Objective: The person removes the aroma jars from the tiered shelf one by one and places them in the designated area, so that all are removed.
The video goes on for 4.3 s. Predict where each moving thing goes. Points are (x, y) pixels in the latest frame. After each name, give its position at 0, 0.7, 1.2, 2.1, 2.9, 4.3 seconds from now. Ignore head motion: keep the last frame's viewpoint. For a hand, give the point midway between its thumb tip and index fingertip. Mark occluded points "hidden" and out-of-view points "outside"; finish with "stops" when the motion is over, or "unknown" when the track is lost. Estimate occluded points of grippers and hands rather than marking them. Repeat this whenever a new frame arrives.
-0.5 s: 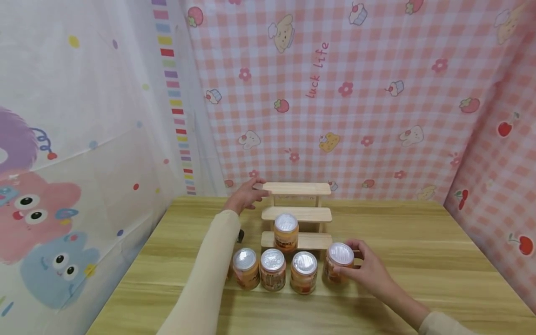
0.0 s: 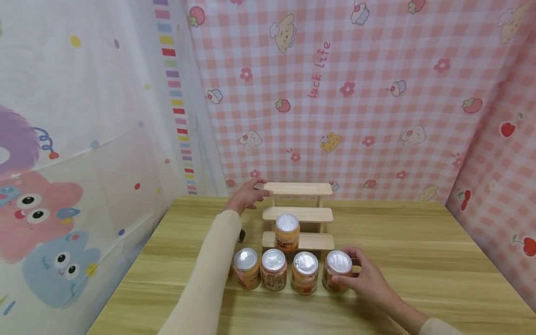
yellow-orange aroma jar with silver lid: (287, 233) (287, 233) (287, 233) (287, 232) (289, 229) (348, 221)
right hand: (332, 258) (324, 230) (308, 218) (284, 222) (287, 220) (346, 210)

